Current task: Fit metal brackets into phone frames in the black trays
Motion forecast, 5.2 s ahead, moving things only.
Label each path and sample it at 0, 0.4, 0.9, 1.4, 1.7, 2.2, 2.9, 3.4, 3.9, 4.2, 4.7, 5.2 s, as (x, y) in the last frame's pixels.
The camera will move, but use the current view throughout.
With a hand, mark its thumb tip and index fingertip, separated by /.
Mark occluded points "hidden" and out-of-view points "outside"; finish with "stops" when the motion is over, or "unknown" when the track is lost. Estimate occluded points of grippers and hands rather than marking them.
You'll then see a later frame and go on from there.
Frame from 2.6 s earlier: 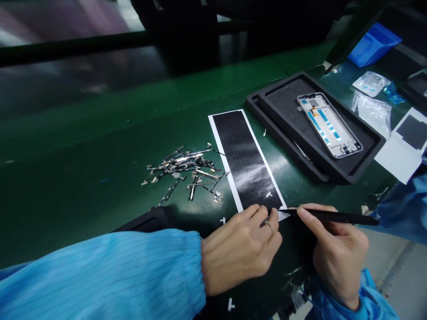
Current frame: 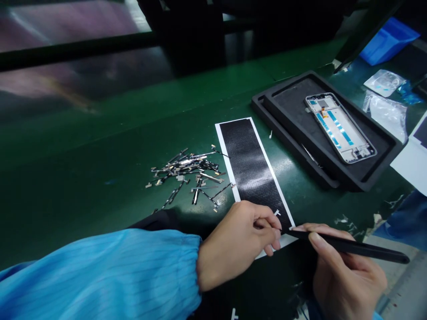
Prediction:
black tweezers: (349, 246) (352, 245) outside hidden hidden hidden hidden hidden hidden hidden hidden hidden
thin metal bracket: (281, 233) (280, 232) hidden hidden hidden hidden outside outside hidden hidden hidden hidden
right hand: (310, 235)/(314, 234) (318, 230)/(319, 227) outside unknown

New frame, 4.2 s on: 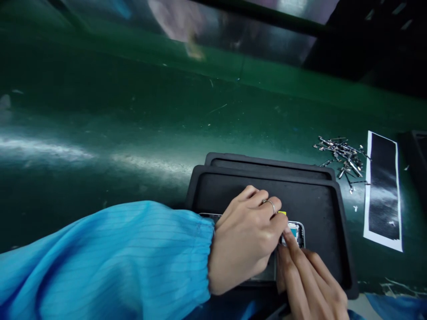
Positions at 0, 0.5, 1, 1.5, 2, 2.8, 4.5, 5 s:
black tweezers: (279, 312) hidden hidden hidden hidden hidden hidden outside
black foam tray: (270, 232) (270, 232) (270, 232) (270, 232) (270, 232) (260, 237) (179, 135) hidden
silver phone frame with blue strips: (252, 250) (252, 250) (252, 250) (252, 250) (252, 250) (253, 251) (179, 156) hidden
left hand: (279, 220)/(272, 238) (282, 221)/(274, 237) (286, 240)/(277, 242) (273, 216)/(265, 237) (271, 213)/(264, 226) (230, 183)/(232, 194) (22, 107)/(42, 108) unknown
right hand: (297, 279)/(275, 249) (287, 272)/(276, 250) (292, 273)/(278, 247) (289, 265)/(276, 249) (281, 260)/(274, 253) (273, 261)/(266, 247) unknown

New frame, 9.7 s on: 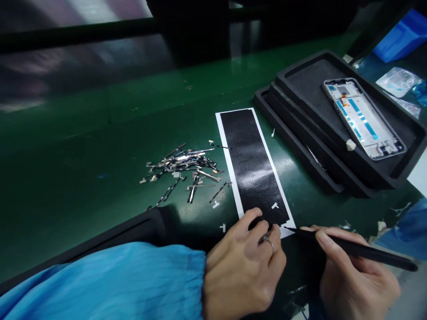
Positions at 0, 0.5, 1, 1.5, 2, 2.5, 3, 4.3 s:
black tweezers: (351, 247) (347, 255) (347, 255) (347, 254) (347, 254) (348, 256) (385, 304) hidden
thin metal bracket: hidden (281, 236) (280, 237) (280, 237) (280, 237) (281, 239) (302, 256) hidden
left hand: (279, 247)/(278, 255) (273, 241)/(289, 250) (273, 242)/(289, 252) (273, 241)/(289, 253) (274, 241)/(290, 251) (277, 241)/(287, 257) (293, 251)/(306, 272) unknown
right hand: (317, 233)/(321, 234) (319, 243)/(325, 242) (317, 242)/(323, 241) (318, 244)/(324, 242) (317, 244)/(323, 243) (316, 247)/(323, 244) (340, 271)/(338, 271) unknown

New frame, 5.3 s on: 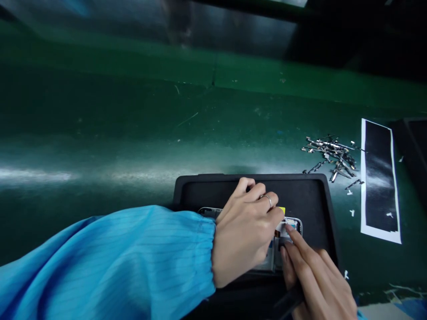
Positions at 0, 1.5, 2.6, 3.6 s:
black tweezers: (290, 300) (277, 296) (283, 298) (265, 291)
left hand: (278, 212)/(274, 228) (281, 216)/(275, 232) (284, 238)/(280, 234) (267, 208)/(263, 227)
right hand: (295, 261)/(281, 249) (296, 272)/(276, 245) (297, 267)/(280, 247) (284, 264)/(270, 239)

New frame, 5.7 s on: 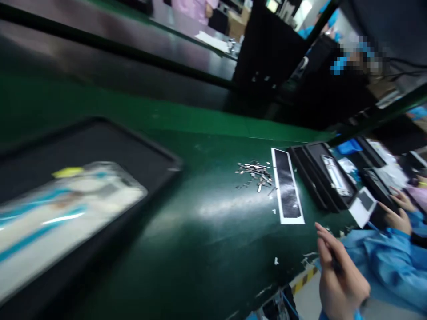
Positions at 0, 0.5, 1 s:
black tweezers: (337, 265) (344, 251) (349, 242)

